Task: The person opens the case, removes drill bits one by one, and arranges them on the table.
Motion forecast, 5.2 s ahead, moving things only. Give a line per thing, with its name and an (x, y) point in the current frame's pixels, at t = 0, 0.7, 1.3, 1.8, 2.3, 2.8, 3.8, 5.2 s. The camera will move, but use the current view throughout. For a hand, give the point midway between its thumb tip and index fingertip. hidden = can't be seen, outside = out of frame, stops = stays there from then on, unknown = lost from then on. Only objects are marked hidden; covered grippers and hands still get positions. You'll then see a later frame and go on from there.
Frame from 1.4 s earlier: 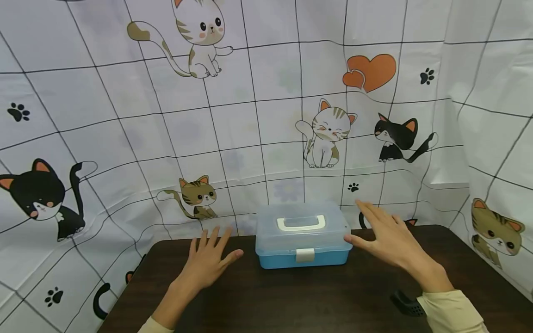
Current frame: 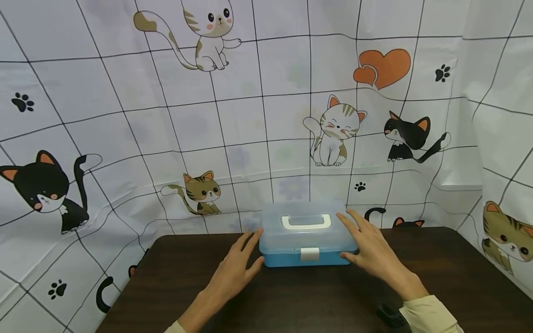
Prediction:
left hand: (259, 245) (257, 241) (274, 257) (295, 267) (300, 259) (302, 255) (305, 253) (308, 254)

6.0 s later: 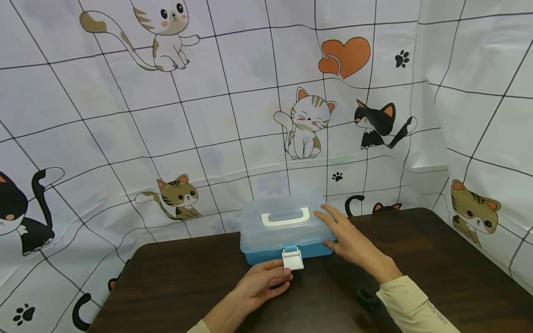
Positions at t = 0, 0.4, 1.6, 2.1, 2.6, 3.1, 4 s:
left hand: (284, 263) (282, 267) (253, 249) (257, 249) (257, 247) (250, 239) (248, 236)

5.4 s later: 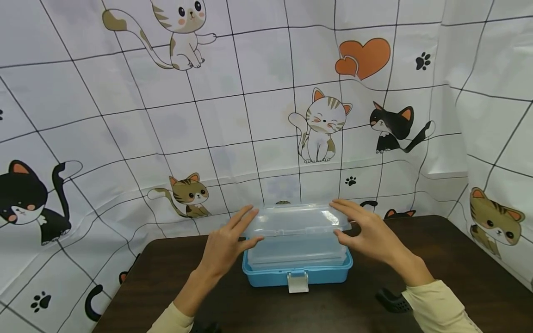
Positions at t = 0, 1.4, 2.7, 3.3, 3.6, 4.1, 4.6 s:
blue plastic case with clear lid: (297, 248) (290, 273) (287, 279) (287, 282) (287, 281) (293, 282) (293, 281)
left hand: (257, 226) (226, 219) (236, 227) (239, 234) (240, 236) (242, 245) (241, 250)
right hand: (330, 218) (341, 208) (334, 220) (332, 230) (330, 234) (330, 239) (330, 244)

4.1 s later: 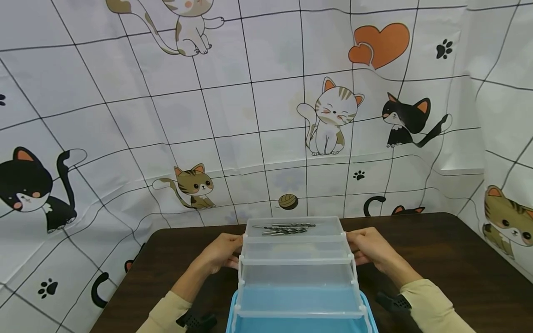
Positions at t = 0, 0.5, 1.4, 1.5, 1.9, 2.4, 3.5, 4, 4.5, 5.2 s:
short thin drill bit: (266, 228) (266, 228) (266, 228) (266, 228) hidden hidden (268, 227) (260, 215) (243, 210) (222, 226)
left hand: (247, 238) (246, 243) (243, 212) (248, 212) (258, 224) (259, 227) (256, 226) (250, 216) (234, 211) (213, 226)
right hand: (336, 234) (336, 239) (330, 221) (331, 221) (330, 222) stops

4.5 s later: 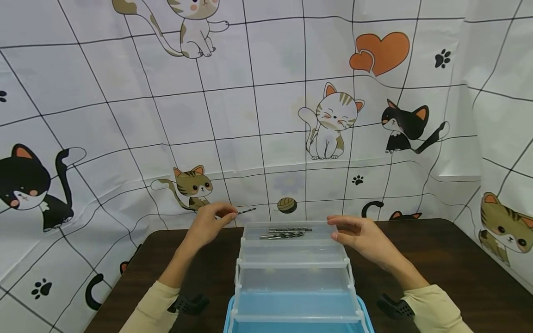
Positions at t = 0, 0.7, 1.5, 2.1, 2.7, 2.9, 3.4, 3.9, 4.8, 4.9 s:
short thin drill bit: (244, 212) (221, 228) (209, 237) (205, 238) stops
left hand: (233, 213) (211, 228) (203, 235) (206, 230) (221, 218) (228, 215) (253, 224) (263, 231) (264, 236) (265, 236)

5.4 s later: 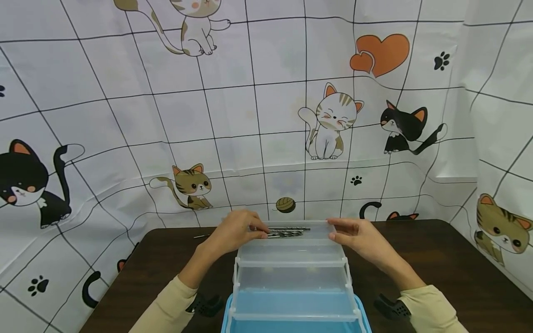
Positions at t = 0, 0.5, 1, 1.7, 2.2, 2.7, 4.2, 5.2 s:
longer twist drill bit: (280, 235) (280, 233) (276, 225) (259, 215) (234, 217) (214, 232) (211, 236) (211, 236)
left hand: (265, 235) (264, 234) (259, 225) (240, 216) (217, 219) (202, 233) (197, 239) (212, 223)

